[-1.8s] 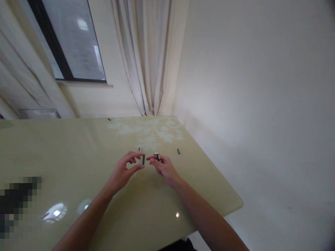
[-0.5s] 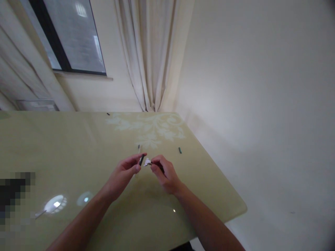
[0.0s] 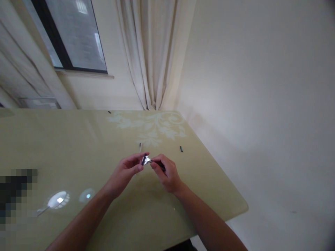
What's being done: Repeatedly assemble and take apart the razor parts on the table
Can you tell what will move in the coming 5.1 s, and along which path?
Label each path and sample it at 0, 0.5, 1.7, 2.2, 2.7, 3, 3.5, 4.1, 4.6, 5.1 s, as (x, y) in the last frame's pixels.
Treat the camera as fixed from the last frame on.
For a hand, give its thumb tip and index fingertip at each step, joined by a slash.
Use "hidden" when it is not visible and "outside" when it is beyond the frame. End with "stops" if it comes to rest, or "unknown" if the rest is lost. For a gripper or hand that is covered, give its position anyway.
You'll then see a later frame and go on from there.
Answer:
silver and black razor handle: (155, 162) (155, 163) (155, 164) (155, 163) (155, 162) (155, 162) (156, 161) (189, 143) (188, 146) (189, 152)
dark razor blade cartridge: (143, 160) (144, 160) (144, 162) (144, 161) (144, 160) (145, 160) (146, 159) (182, 139) (183, 142) (184, 142)
white toothbrush with dark bristles: (140, 151) (140, 151) (140, 151) (140, 151) (140, 151) (140, 151) (140, 151) (140, 151) (145, 150) (181, 150)
left hand: (145, 166)/(147, 155) (145, 166)/(147, 154) (145, 168)/(147, 156) (145, 167)/(147, 156) (145, 165)/(147, 154) (146, 166)/(147, 155) (144, 161)/(145, 152) (139, 164)/(133, 172) (139, 164)/(135, 171) (158, 163)/(154, 168)
right hand: (152, 164)/(150, 164) (152, 164)/(150, 164) (150, 166)/(150, 167) (151, 165)/(151, 167) (151, 164)/(152, 167) (151, 164)/(152, 166) (150, 163)/(153, 162) (184, 142)/(183, 144) (185, 146)/(186, 149) (167, 149)/(160, 149)

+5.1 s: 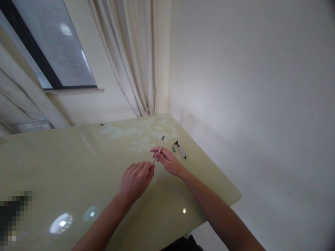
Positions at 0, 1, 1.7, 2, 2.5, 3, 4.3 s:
razor blade cartridge with green strip: (174, 149) (163, 155) (148, 168) (153, 172) (152, 174) (142, 165) (141, 165)
white toothbrush with dark bristles: (159, 150) (178, 139) (142, 158) (144, 158) (142, 159) (144, 160) (140, 161)
left hand: (152, 167)/(148, 173) (164, 158)/(162, 153) (151, 171)/(145, 167) (153, 175)/(150, 174) (154, 178)/(154, 166) (145, 168)/(141, 161) (144, 168)/(141, 160)
right hand: (157, 152)/(152, 153) (171, 140)/(173, 149) (150, 168)/(152, 171) (154, 168)/(156, 169) (148, 170)/(150, 172) (153, 160)/(151, 161) (151, 164)/(148, 164)

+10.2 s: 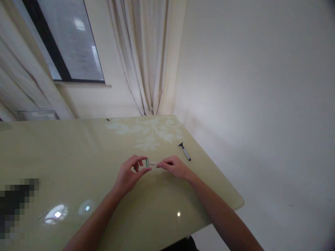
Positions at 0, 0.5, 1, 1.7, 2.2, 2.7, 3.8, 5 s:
razor blade cartridge with green strip: (147, 162) (148, 163) (148, 165) (149, 166) (151, 167) (151, 168) (148, 163) (148, 165)

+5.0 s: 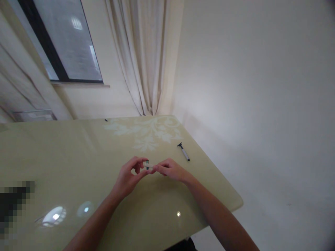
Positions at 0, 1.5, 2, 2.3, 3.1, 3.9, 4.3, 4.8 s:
razor blade cartridge with green strip: (147, 165) (146, 165) (146, 163) (146, 162) (146, 163) (166, 163) (173, 155) (173, 154)
white toothbrush with dark bristles: (153, 166) (157, 163) (156, 164) (155, 165) (151, 165) (195, 148) (193, 148) (190, 147)
left hand: (148, 168)/(147, 160) (148, 168)/(147, 160) (149, 168)/(148, 160) (148, 167)/(146, 159) (147, 167)/(145, 159) (168, 166)/(166, 161) (175, 157)/(172, 152) (174, 156)/(172, 152)
right hand: (155, 166)/(152, 172) (156, 163)/(153, 169) (155, 165)/(153, 171) (155, 166)/(153, 172) (155, 167)/(154, 171) (195, 150)/(191, 150) (193, 153)/(189, 151) (191, 156)/(186, 151)

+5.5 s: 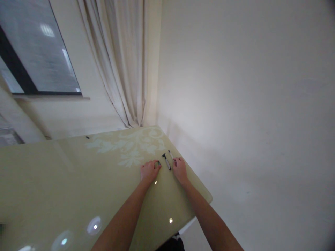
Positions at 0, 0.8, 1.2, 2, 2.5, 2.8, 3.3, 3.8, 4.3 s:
silver and black razor handle: (167, 162) (167, 162) (167, 162) (120, 175) (120, 178) stops
dark razor blade cartridge: (163, 155) (163, 155) (163, 155) (116, 168) stops
razor blade cartridge with green strip: (158, 164) (155, 169) (114, 180) (108, 181) stops
white toothbrush with dark bristles: (173, 158) (174, 159) (172, 158) (172, 158) (172, 157) (162, 160) (128, 170) stops
left hand: (160, 165)/(158, 161) (156, 172)/(154, 168) (116, 181)/(114, 178) (107, 183)/(107, 178) (106, 183)/(107, 177) (106, 183)/(107, 177) (106, 182)/(106, 177) (108, 182)/(106, 180) (105, 177)/(96, 190)
right hand: (175, 162)/(172, 159) (175, 160)/(175, 159) (170, 163)/(171, 165) (119, 179)/(122, 180) (173, 160)/(175, 158) (166, 166)/(164, 165) (134, 177)/(130, 175) (133, 176)/(129, 174) (133, 173)/(133, 172)

